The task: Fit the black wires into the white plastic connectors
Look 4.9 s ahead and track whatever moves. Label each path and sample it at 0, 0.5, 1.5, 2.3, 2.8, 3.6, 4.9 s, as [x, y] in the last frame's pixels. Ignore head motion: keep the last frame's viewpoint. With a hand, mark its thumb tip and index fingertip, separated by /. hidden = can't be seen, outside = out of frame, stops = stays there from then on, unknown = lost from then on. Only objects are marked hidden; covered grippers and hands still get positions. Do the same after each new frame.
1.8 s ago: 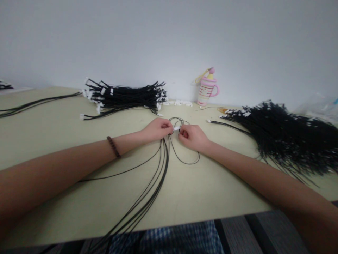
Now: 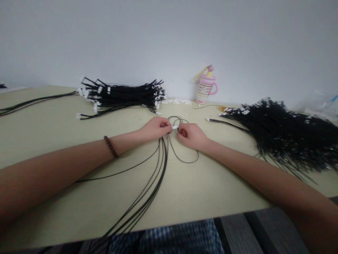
right hand: [180, 134]/[182, 136] [180, 134]/[182, 136] [180, 134]/[182, 136] [180, 134]/[182, 136] [180, 134]/[182, 136] [180, 133]/[182, 136] [182, 130]/[180, 128]

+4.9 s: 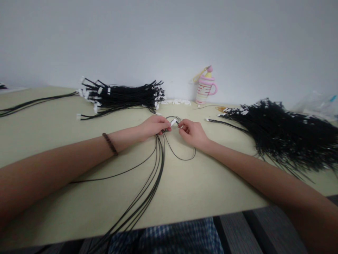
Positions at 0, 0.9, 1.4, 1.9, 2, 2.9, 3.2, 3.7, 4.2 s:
right hand: [181, 130]/[179, 128] [181, 127]/[181, 129] [182, 130]/[182, 132] [181, 132]/[183, 133] [181, 131]/[183, 133] [180, 132]/[181, 134] stops

